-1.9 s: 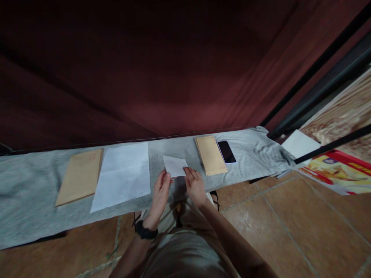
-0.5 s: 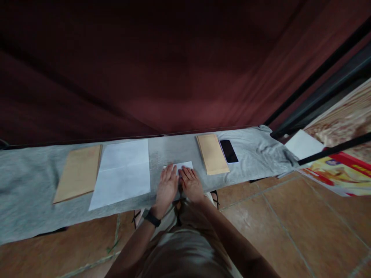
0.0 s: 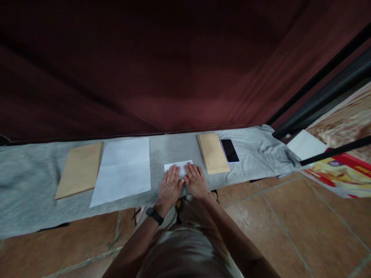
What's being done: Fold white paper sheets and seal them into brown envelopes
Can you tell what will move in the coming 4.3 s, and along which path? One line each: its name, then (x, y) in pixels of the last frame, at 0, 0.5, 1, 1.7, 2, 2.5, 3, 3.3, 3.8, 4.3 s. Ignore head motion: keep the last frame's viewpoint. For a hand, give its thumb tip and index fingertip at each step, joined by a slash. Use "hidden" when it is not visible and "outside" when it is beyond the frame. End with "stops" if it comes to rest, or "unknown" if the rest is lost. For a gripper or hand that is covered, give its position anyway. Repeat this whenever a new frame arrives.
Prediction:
left hand: (182, 181)/(179, 168) (175, 182)/(172, 169) (175, 182)/(173, 169) (177, 179)/(177, 166) (176, 178)/(174, 165) (173, 178)/(171, 166) (178, 177)/(171, 166) (177, 177)/(171, 165) (172, 178)/(170, 167) (180, 185)/(181, 173)
right hand: (186, 178)/(185, 167) (191, 175)/(192, 165) (181, 175)/(179, 166) (182, 174)/(182, 164) (185, 174)/(187, 163) (190, 173)/(192, 163) (185, 178)/(183, 169) (189, 175)/(188, 166) (195, 176)/(193, 166) (187, 179)/(181, 170)

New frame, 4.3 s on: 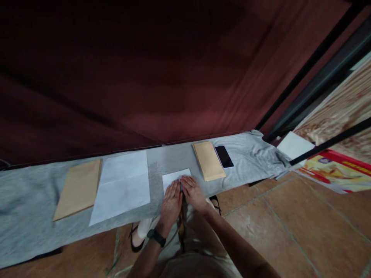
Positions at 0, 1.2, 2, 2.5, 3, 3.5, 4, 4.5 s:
folded white paper: (176, 178) (177, 181) (179, 182) (178, 182) (178, 182) (176, 181) (172, 179) (179, 190)
left hand: (179, 195)/(179, 183) (188, 187)/(187, 175) (174, 186)/(170, 175) (173, 186)/(168, 176) (172, 188)/(166, 178) (168, 188)/(161, 178) (176, 185)/(171, 177) (174, 189)/(174, 186)
right hand: (185, 188)/(179, 180) (191, 190)/(187, 181) (187, 188)/(184, 180) (188, 180)/(187, 172) (186, 176)/(182, 170) (187, 175)/(185, 175) (182, 187)/(178, 187) (187, 180)/(188, 176)

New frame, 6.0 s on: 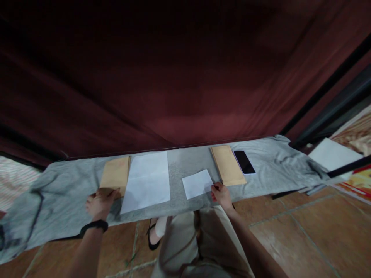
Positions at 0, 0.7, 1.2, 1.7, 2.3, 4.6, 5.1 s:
brown envelope: (114, 177) (138, 188) (161, 199) (177, 208) (186, 213) (202, 244) (199, 239)
right hand: (211, 187)/(211, 190) (213, 186)/(215, 183) (189, 204)/(186, 203) (197, 208)/(196, 210) (209, 215)/(203, 213) unknown

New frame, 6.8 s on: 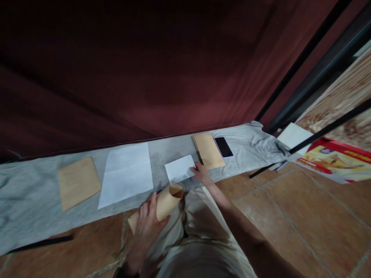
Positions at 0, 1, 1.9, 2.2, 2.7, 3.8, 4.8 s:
folded white paper: (180, 169) (190, 192) (193, 195) (189, 192) (183, 198) hidden hidden
brown envelope: (157, 208) (152, 212) (152, 211) (154, 211) (160, 208) (172, 171) (173, 162)
left hand: (166, 212)/(155, 193) (163, 213)/(154, 195) (164, 212)/(154, 195) (165, 211)/(156, 195) (172, 211)/(161, 191) (167, 190)/(165, 186) (170, 172)/(163, 164)
right hand: (191, 169)/(191, 168) (205, 186)/(198, 189) (207, 190)/(203, 196) (200, 191)/(202, 198) (189, 200)/(193, 207) (187, 179)/(186, 183) (190, 175)/(187, 169)

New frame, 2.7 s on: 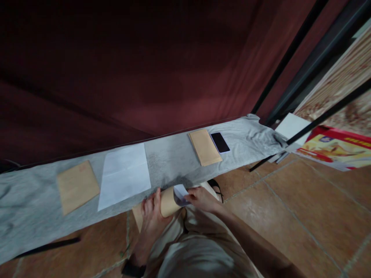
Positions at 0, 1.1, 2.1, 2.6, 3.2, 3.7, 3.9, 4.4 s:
brown envelope: (158, 207) (167, 170) (170, 161) (170, 161) (170, 160) (169, 160) (169, 160) (170, 163)
left hand: (170, 209)/(158, 190) (163, 188)/(163, 184) (167, 171)/(160, 163) (171, 181)/(169, 172) (168, 182)/(169, 175) (172, 178)/(172, 172) (177, 166)/(175, 157) (172, 152)/(172, 145)
right hand: (186, 197)/(191, 204) (182, 176)/(183, 181) (187, 173)/(184, 166) (184, 175)/(179, 169) stops

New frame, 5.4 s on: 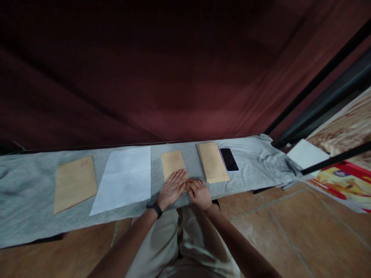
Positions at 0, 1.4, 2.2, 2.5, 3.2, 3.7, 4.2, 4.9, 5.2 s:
brown envelope: (174, 169) (176, 170) (175, 171) (175, 169) (184, 171) stops
left hand: (185, 185)/(188, 174) (170, 189)/(171, 186) (170, 191)/(165, 187) (171, 189)/(167, 188) (179, 198)/(186, 187) (175, 202)/(185, 189) (181, 206)/(185, 189) (185, 194)/(187, 184) (186, 176)/(189, 167)
right hand: (190, 189)/(185, 184) (172, 206)/(171, 194) (188, 194)/(186, 186) (186, 194)/(186, 186) (181, 186)/(173, 186) (190, 193)/(185, 193) (187, 202)/(184, 188) stops

